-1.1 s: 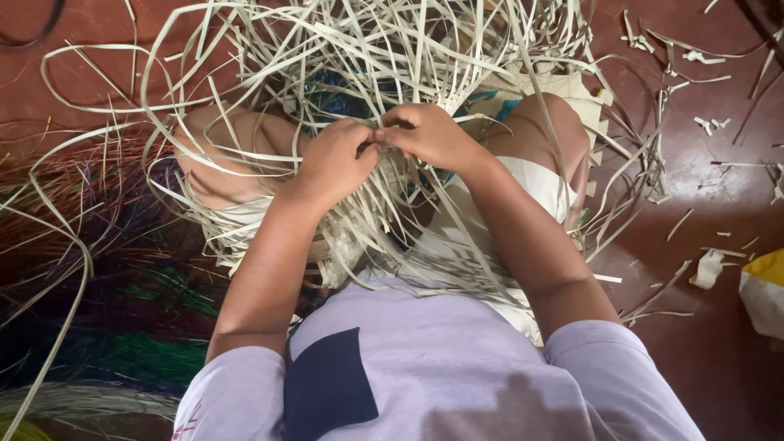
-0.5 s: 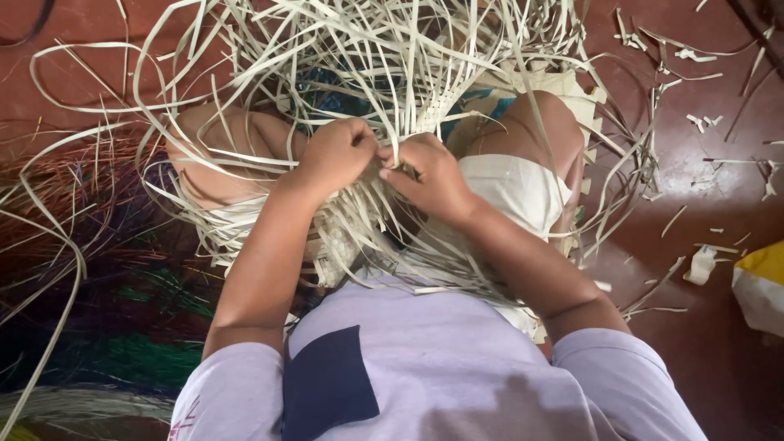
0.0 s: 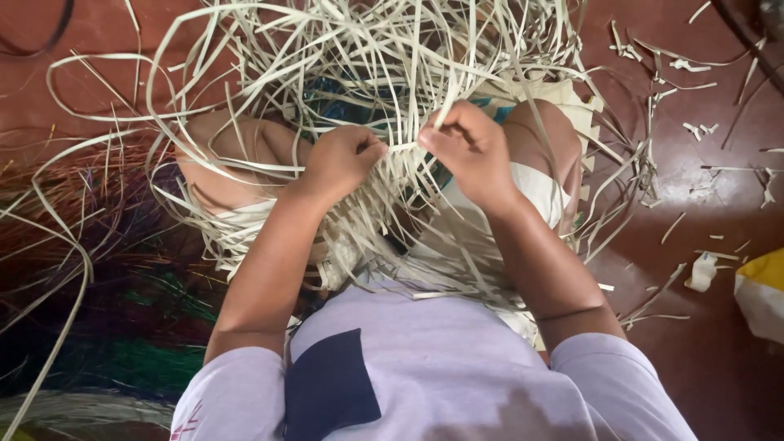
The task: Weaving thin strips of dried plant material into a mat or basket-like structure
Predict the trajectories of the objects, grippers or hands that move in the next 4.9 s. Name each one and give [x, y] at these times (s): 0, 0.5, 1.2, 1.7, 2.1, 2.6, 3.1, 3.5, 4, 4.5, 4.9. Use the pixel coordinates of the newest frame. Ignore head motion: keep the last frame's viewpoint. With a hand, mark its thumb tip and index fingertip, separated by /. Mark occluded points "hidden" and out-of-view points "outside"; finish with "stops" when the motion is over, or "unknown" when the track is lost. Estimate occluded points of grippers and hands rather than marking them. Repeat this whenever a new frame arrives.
left hand: [375, 143]/[376, 153] [380, 142]/[378, 145] [385, 147]/[383, 147] [385, 155]/[378, 161] [390, 148]/[383, 148] [388, 140]/[383, 153] [391, 137]/[374, 158] [395, 144]/[375, 153] [388, 153]/[377, 156] [395, 141]/[384, 142] [397, 138]/[389, 144]
right hand: [416, 141]/[419, 137] [390, 177]/[399, 183] [394, 155]/[397, 167] [438, 74]/[433, 79] [397, 132]/[397, 128] [401, 184]/[399, 178] [411, 168]/[409, 168] [411, 157]/[405, 159] [428, 87]/[418, 94] [404, 140]/[415, 140] [412, 146]/[419, 143]

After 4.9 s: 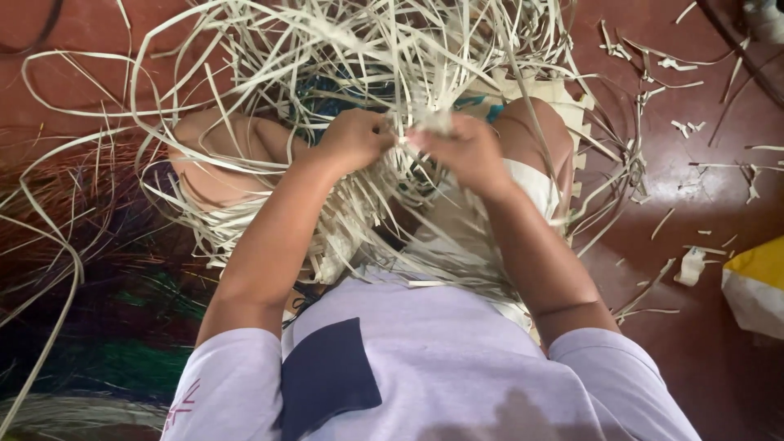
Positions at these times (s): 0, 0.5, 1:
right hand: [410, 144]/[417, 141] [403, 148]/[409, 155] [433, 79]/[422, 87]

